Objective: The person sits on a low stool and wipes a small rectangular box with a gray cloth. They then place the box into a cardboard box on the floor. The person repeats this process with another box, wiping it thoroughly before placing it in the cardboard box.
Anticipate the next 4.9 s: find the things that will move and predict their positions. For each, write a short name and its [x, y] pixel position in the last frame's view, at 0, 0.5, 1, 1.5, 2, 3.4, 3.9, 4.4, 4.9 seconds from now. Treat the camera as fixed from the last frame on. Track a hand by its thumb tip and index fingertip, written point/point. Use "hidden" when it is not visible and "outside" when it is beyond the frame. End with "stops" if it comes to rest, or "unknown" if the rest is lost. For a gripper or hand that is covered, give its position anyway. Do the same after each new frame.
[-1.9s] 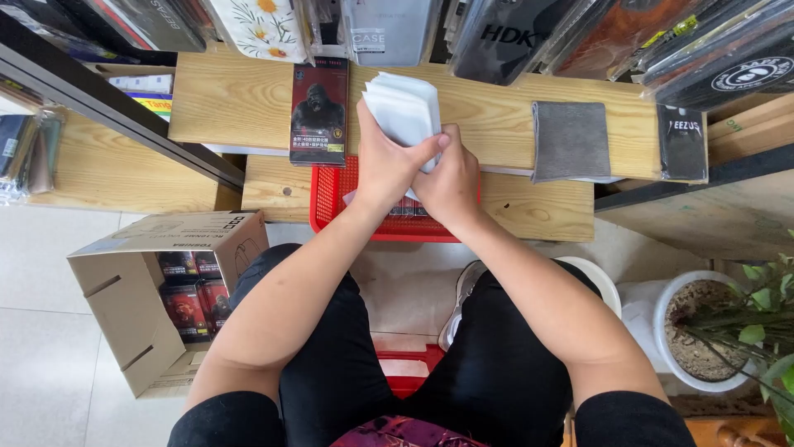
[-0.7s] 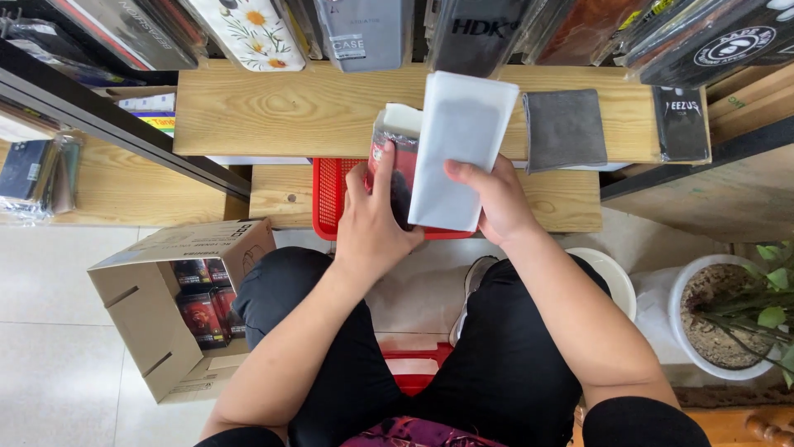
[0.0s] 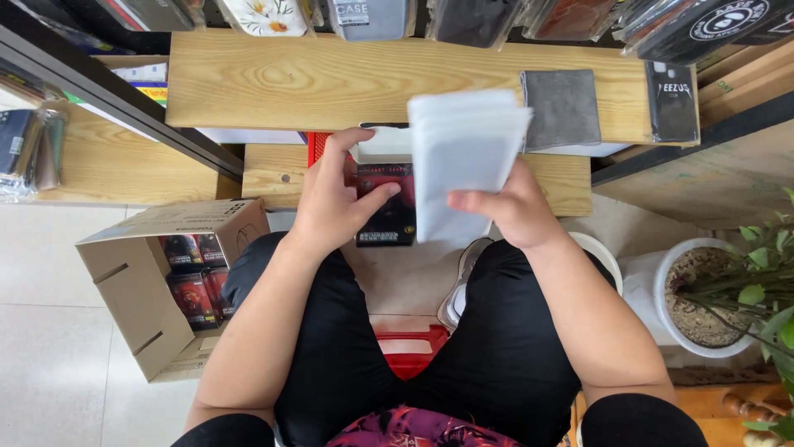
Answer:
stack of white screen protector sleeves: [464, 161] [534, 152] [494, 156] [472, 140] [457, 156] [439, 157] [425, 185] [415, 184] [414, 189]
red and black gorilla box: [386, 199] [420, 246] [402, 207] [397, 201] [392, 179] [406, 195] [406, 206] [391, 191] [388, 195]
left hand: [391, 189]/[365, 136] [413, 244]/[400, 185] [407, 218]/[397, 157] [410, 215]/[391, 162] [411, 204]/[395, 160] [420, 205]/[391, 155] [423, 217]/[403, 165] [417, 208]/[402, 155] [406, 206]/[397, 158]
right hand: [449, 200]/[448, 168] [485, 195]/[496, 137] [455, 203]/[464, 176] [436, 192]/[436, 174] [423, 195]/[425, 173] [448, 187]/[466, 126] [447, 173]/[442, 177] [436, 173]/[431, 179] [405, 204]/[411, 182]

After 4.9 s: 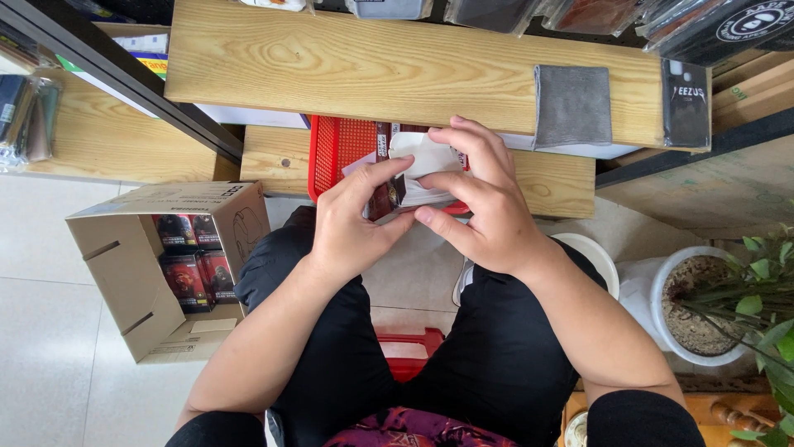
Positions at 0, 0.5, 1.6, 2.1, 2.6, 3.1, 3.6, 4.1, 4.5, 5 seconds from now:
red and black gorilla box: [399, 199] [409, 197] [409, 215] [412, 234] [420, 249] stops
left hand: [414, 208]/[409, 158] [412, 204]/[389, 142] [422, 213]/[387, 144] [414, 213]/[370, 171] [423, 219]/[412, 182] [396, 206]/[411, 194] [396, 215]/[413, 194] [398, 215]/[416, 206] [394, 205]/[417, 193] [401, 218]/[418, 211]
right hand: [415, 207]/[422, 185] [425, 192]/[424, 162] [427, 198]/[429, 185] [450, 186]/[453, 163] [456, 204]/[463, 164] [467, 197]/[466, 191] [474, 201]/[455, 188] [469, 203]/[453, 200] [468, 202]/[452, 200] [466, 208]/[451, 208]

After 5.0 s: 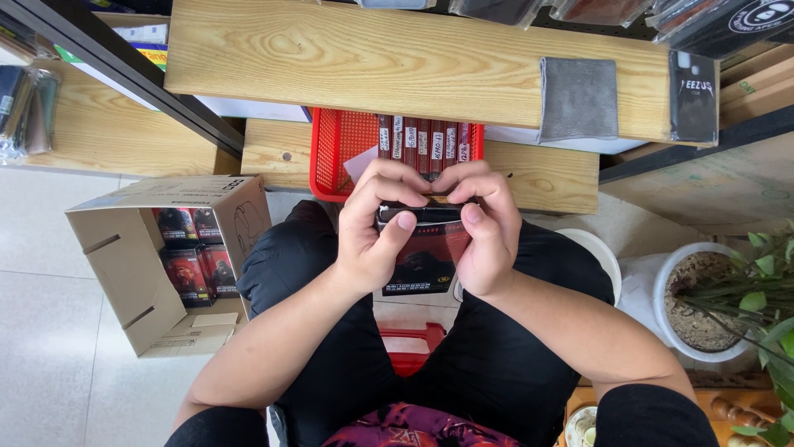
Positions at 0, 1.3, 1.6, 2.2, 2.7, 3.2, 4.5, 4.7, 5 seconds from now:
red and black gorilla box: [424, 248] [420, 173] [399, 199] [378, 212] [423, 235] [424, 270] [421, 262] [436, 259] [418, 272]
gray cloth: [579, 99] [579, 99] [579, 99] [583, 105] [515, 188] [448, 235] [460, 231] [473, 208] [459, 241]
left hand: [406, 212]/[422, 205] [442, 216]/[412, 128] [411, 210]/[361, 115] [343, 170]/[382, 134] [423, 275]/[417, 160] [437, 300]/[423, 210] [441, 287]/[439, 214] [440, 302]/[440, 226] [448, 295]/[446, 228]
right hand: [471, 201]/[456, 202] [437, 176]/[448, 149] [570, 70]/[552, 71] [583, 121]/[585, 136] [486, 221]/[518, 199] [484, 316]/[443, 261] [520, 306]/[463, 245] [515, 251]/[461, 203] [511, 328]/[450, 269]

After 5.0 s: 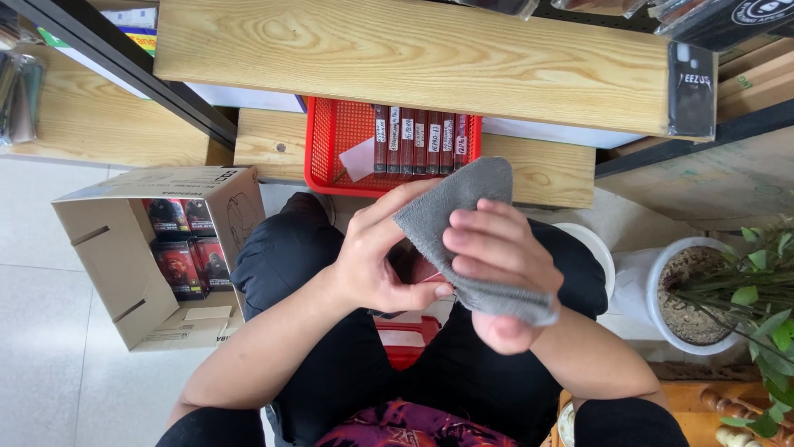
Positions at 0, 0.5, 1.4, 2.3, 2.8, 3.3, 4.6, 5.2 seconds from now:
red and black gorilla box: [419, 267] [406, 235] [418, 272] [423, 285] [382, 267] [51, 214] [189, 263] [196, 278]
gray cloth: [465, 236] [498, 184] [473, 182] [477, 238] [488, 206] [547, 241] [512, 251] [510, 248]
left hand: [451, 290]/[448, 223] [398, 235]/[406, 174] [432, 251]/[450, 177] [458, 301]/[459, 238] [388, 290]/[388, 182] [92, 202]/outside [229, 264]/[190, 267] [233, 283]/[233, 276]
right hand: [515, 324]/[453, 264] [532, 174]/[497, 164] [500, 208]/[471, 132] [500, 307]/[459, 247] [522, 167]/[482, 164] [611, 217]/[581, 204] [563, 216]/[541, 204] [561, 213]/[536, 204]

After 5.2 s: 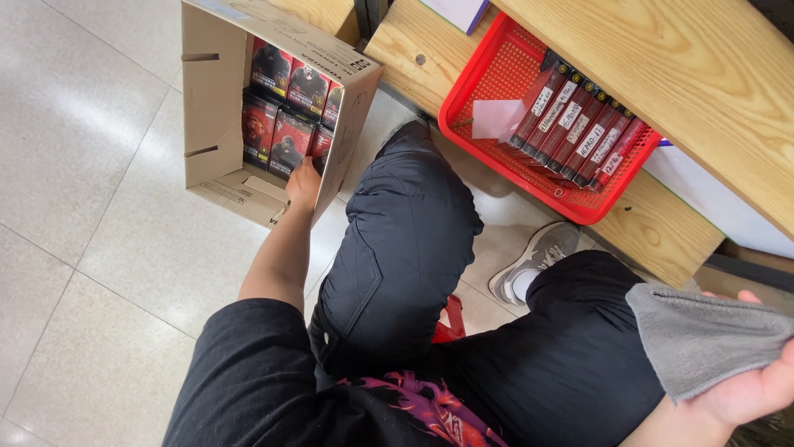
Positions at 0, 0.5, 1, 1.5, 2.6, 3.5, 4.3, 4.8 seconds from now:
gray cloth: [705, 338] [728, 315] [778, 344] outside outside outside outside outside
red and black gorilla box: [537, 107] [537, 107] [537, 107] [537, 107] [537, 107] [551, 116] outside [793, 200]
left hand: [312, 172]/[313, 164] [291, 186]/[294, 177] [384, 262]/[388, 231] [494, 281]/[493, 241] [596, 200]/[573, 167] [552, 144]/[524, 147] outside outside
right hand: outside/[743, 300] outside outside outside outside outside outside outside

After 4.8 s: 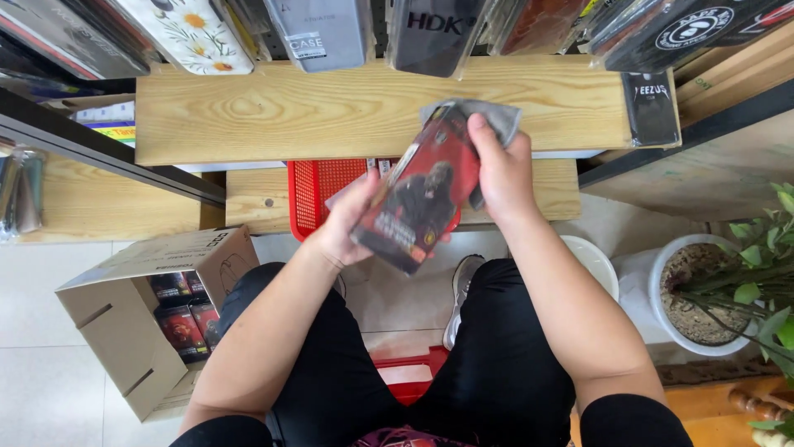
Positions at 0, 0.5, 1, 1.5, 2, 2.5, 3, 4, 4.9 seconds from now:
gray cloth: [490, 122] [451, 171] [377, 207] [347, 257] [435, 176] [368, 211] [343, 259] [442, 177] [385, 197]
red and black gorilla box: [419, 189] [365, 210] [355, 253] [325, 208] [369, 238] [354, 248] [328, 210] [378, 248] [371, 263]
left hand: [376, 170]/[438, 178] [333, 179]/[362, 200] [331, 201]/[374, 154] [275, 174]/[313, 125] [334, 180]/[375, 162] [331, 190]/[362, 146] [273, 168]/[307, 122] [341, 199]/[374, 154] [345, 196]/[394, 180]
right hand: [468, 114]/[463, 128] [449, 212]/[433, 160] [356, 286]/[346, 226] [331, 337]/[305, 291] [457, 165]/[418, 137] [354, 278]/[335, 224] [326, 345]/[294, 299] [471, 161]/[440, 154] [362, 258]/[348, 201]

